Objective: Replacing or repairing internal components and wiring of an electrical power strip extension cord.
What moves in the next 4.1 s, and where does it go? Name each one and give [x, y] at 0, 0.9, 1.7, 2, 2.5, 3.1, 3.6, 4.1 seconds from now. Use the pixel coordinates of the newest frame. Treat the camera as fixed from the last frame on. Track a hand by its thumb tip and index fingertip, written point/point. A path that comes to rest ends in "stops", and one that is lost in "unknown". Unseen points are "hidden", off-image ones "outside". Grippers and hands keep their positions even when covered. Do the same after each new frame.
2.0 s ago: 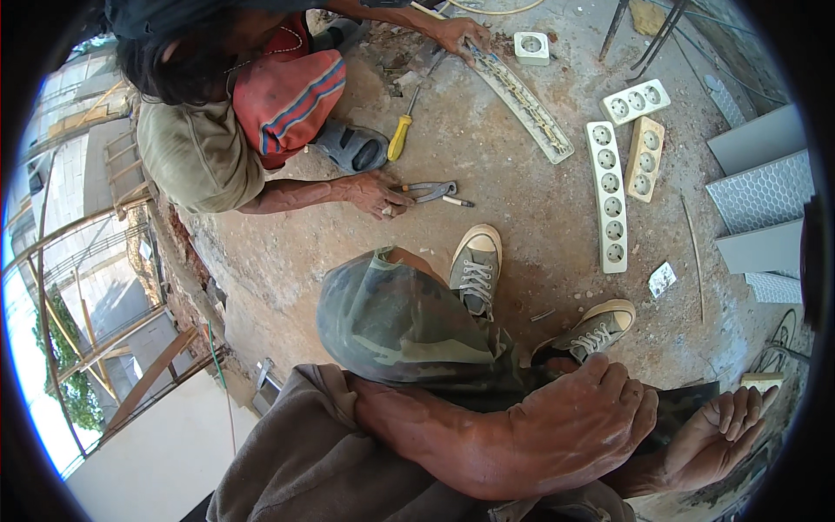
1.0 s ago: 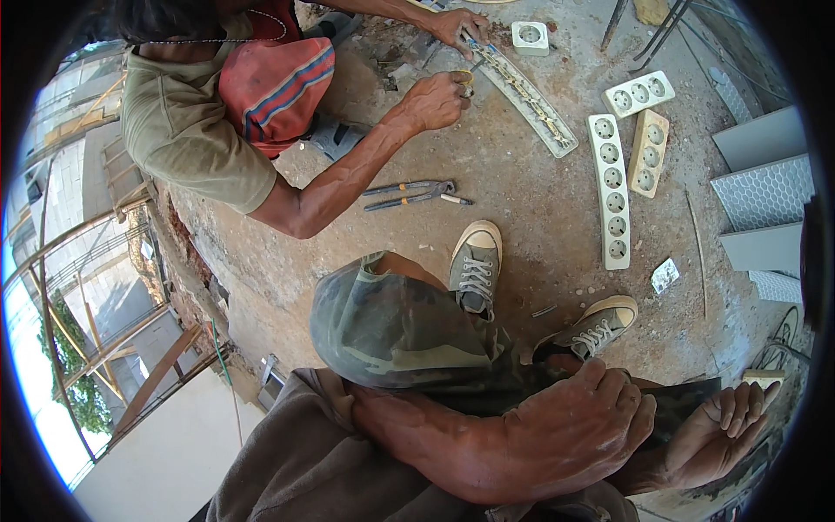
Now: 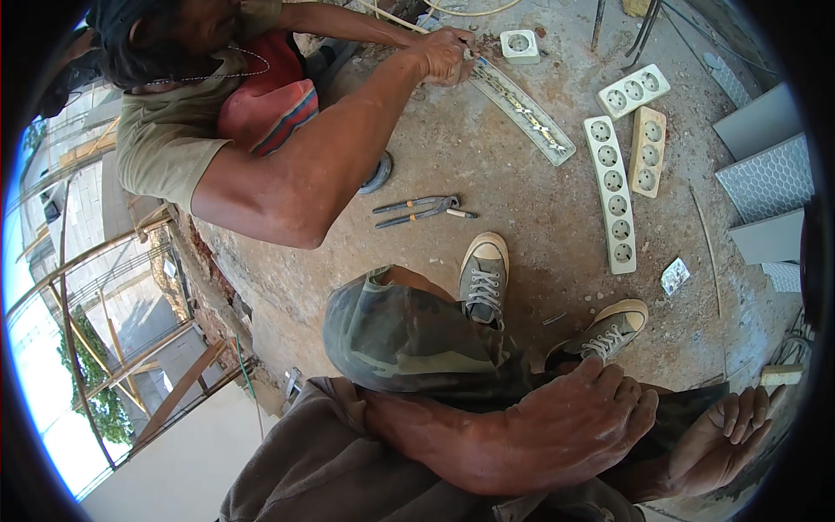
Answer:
left hand: [616, 438]/[644, 388] [597, 447]/[623, 405] [563, 458]/[600, 439] [558, 465]/[594, 447] [559, 455]/[596, 439] [583, 451]/[613, 401] [533, 174]/[488, 150] [611, 405]/[642, 330]
right hand: [762, 425]/[779, 378] [752, 443]/[774, 394] [753, 447]/[774, 399] [751, 449]/[771, 405] [749, 452]/[769, 407] [750, 452]/[772, 403] [761, 420]/[777, 348] [744, 451]/[766, 396]

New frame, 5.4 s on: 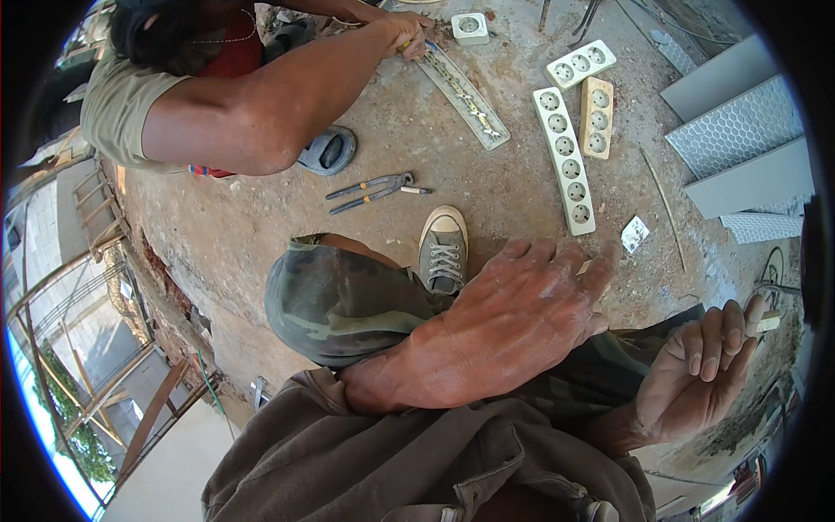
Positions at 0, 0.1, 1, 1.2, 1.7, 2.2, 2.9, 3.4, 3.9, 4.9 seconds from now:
left hand: [592, 326]/[611, 243] [595, 331]/[615, 247] [587, 340]/[609, 257] [586, 344]/[608, 259] [581, 341]/[605, 255] [584, 341]/[608, 254] [586, 344]/[611, 260] [590, 344]/[615, 263] [596, 331]/[621, 247] [568, 180]/[501, 112]

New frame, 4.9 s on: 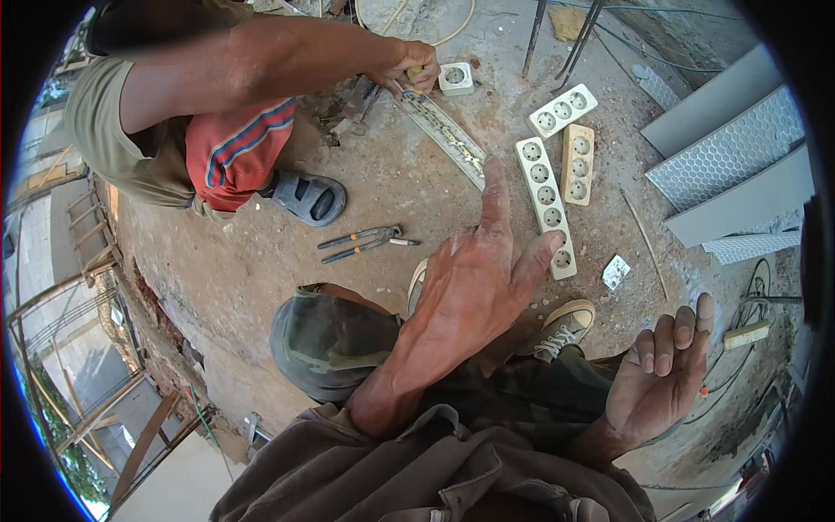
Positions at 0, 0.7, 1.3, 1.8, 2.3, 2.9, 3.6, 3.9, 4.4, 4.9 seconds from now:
left hand: [544, 250]/[484, 183] [581, 361]/[592, 285] [533, 188]/[465, 142] [539, 176]/[482, 130] [547, 199]/[486, 145] [523, 159]/[470, 120] [524, 165]/[474, 124] [531, 175]/[488, 133] [540, 194]/[521, 153] [542, 191]/[522, 169]
right hand: [706, 344]/[703, 289] [710, 364]/[709, 315] [714, 357]/[715, 305] [720, 355]/[720, 305] [712, 339]/[708, 289] [712, 330]/[705, 272] [716, 322]/[709, 269] [711, 310]/[702, 258] [691, 279]/[677, 229] [599, 162]/[595, 142]

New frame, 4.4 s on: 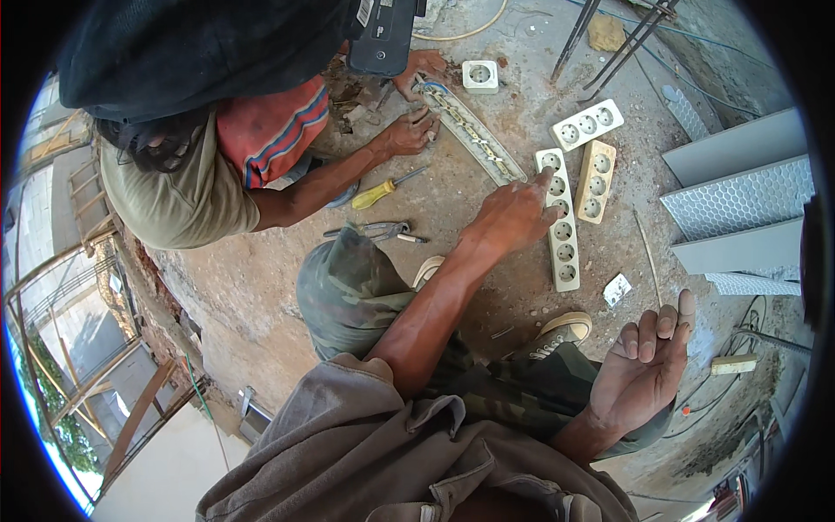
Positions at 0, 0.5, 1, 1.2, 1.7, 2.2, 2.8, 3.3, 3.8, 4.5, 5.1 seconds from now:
white single socket box: [480, 76] [480, 76] [480, 76] [480, 76] [480, 76] [486, 74] [456, 92] [462, 92] [528, 92] stops
left hand: [556, 214]/[542, 168] [559, 211]/[540, 183] [534, 230]/[521, 221] [541, 226]/[524, 220] [570, 229]/[550, 219] [478, 86]/[472, 54] [476, 80]/[448, 112] [481, 83]/[443, 112] [608, 159]/[579, 142] [570, 302]/[594, 253] [574, 335]/[619, 301]
right hand: [686, 337]/[684, 285] [622, 202]/[621, 177] [504, 107]/[503, 83] [511, 109]/[512, 89] [607, 250]/[601, 216] [570, 339]/[579, 285] [574, 345]/[577, 299] [582, 354]/[591, 310] [580, 358]/[592, 312] [598, 371]/[614, 326] [612, 383]/[636, 342]

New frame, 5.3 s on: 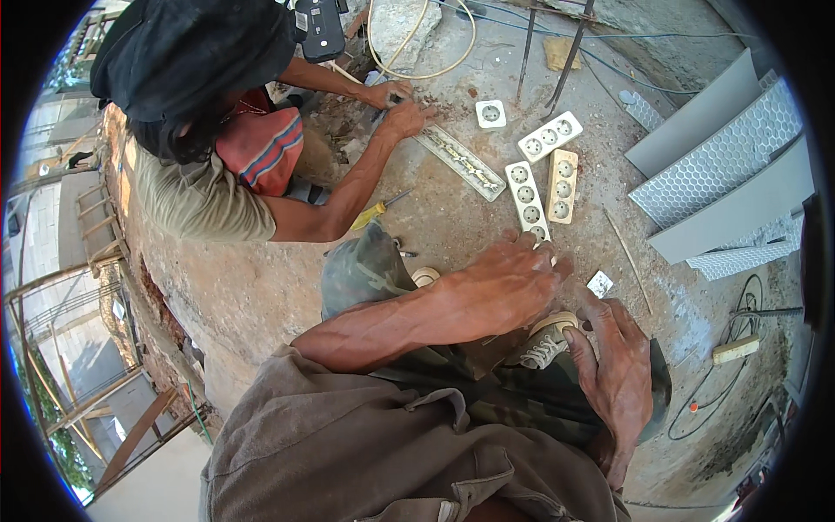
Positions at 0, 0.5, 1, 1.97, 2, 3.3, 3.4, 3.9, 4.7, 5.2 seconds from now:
white single socket box: [491, 114] [491, 114] [491, 114] [491, 114] [491, 114] [474, 93] [484, 99] [494, 110] [472, 104] [461, 128]
black electrical tape strip: hidden hidden hidden hidden hidden hidden hidden hidden [469, 85] [459, 107]
left hand: [532, 294]/[566, 258] [524, 294]/[545, 248] [526, 290]/[550, 256] [463, 181]/[456, 162] [445, 162]/[440, 154] [479, 114]/[466, 81] [488, 117]/[475, 84] [528, 162]/[510, 144] [486, 117]/[438, 89] [488, 134]/[439, 114]
right hand: [577, 335]/[588, 288] [567, 309]/[568, 261] [567, 274]/[566, 233] [550, 350]/[558, 300] [549, 354]/[557, 304] [571, 346]/[585, 294] [576, 350]/[591, 298] [578, 366]/[594, 312] [594, 343]/[605, 282] [580, 315]/[582, 265]

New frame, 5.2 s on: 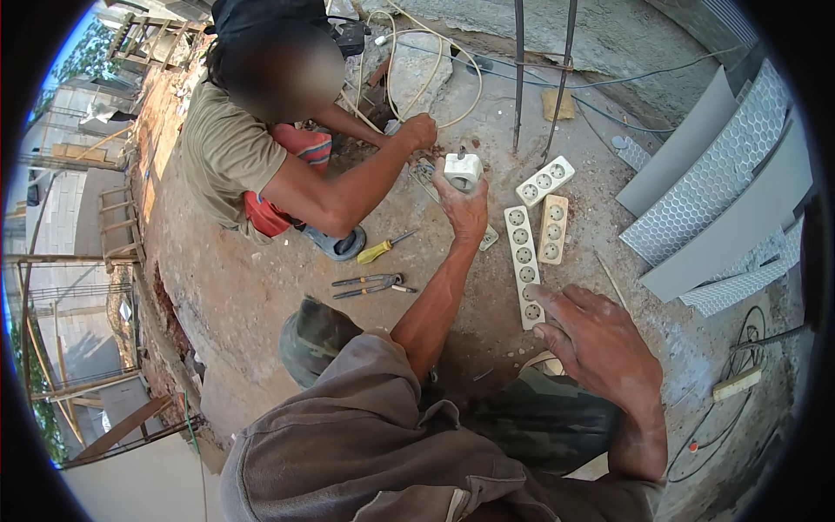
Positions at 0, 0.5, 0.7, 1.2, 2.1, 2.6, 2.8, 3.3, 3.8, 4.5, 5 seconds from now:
white single socket box: [462, 171] [423, 184] [406, 200] [414, 226] [449, 250] [444, 217] [464, 251] [466, 224] [486, 220] [444, 205] [444, 201]
black electrical tape strip: [462, 153] [427, 166] [409, 180] [429, 185] [495, 204] [463, 181] [500, 197] [511, 173] [526, 187] [689, 176] hidden
left hand: [486, 178]/[445, 159] [452, 174]/[413, 180] [430, 189]/[398, 197] [438, 227]/[398, 220] [450, 248]/[488, 213] [469, 225]/[447, 179] [478, 268]/[481, 195] [500, 241]/[474, 174] [506, 238]/[487, 173] [473, 224]/[437, 164] [473, 210]/[432, 162]
right hand: [549, 327]/[551, 281] [442, 174]/[440, 162] [420, 184]/[417, 173] [412, 216]/[416, 209] [499, 193]/[494, 194] [499, 198]/[496, 190] [530, 185]/[522, 180] [552, 170]/[542, 168] [578, 152]/[564, 143] [708, 143]/[704, 117] [476, 177]/[474, 168]

